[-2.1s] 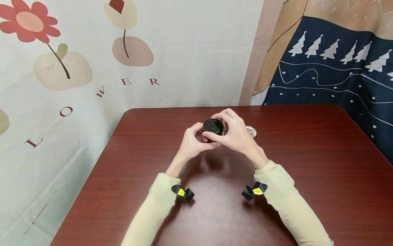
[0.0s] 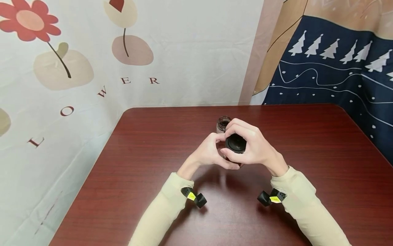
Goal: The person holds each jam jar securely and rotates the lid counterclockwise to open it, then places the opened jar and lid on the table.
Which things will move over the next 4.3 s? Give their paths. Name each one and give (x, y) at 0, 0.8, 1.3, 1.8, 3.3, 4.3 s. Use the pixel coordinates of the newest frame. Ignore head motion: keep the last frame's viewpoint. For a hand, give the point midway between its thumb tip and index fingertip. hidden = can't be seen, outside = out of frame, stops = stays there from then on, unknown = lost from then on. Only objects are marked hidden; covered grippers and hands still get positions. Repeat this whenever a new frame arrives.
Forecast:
glass jam jar with red label: (232, 155) (232, 158) (229, 140) stops
black jar lid with white inside: (236, 143) (236, 145) (237, 130) (237, 133) (237, 130) (239, 133)
left hand: (233, 158) (233, 160) (233, 142) stops
right hand: (218, 144) (216, 149) (222, 131) (223, 133) (226, 130) (229, 135)

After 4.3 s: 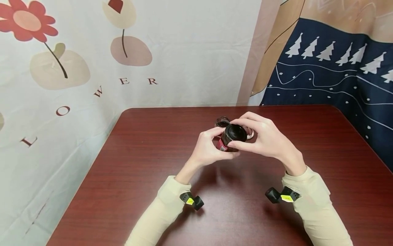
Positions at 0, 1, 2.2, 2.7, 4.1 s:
glass jam jar with red label: (228, 141) (223, 141) (215, 143) stops
black jar lid with white inside: (236, 133) (244, 128) (253, 140) (250, 146) (237, 149)
left hand: (232, 144) (224, 145) (215, 148) stops
right hand: (226, 136) (238, 129) (248, 141) (246, 146) (234, 151)

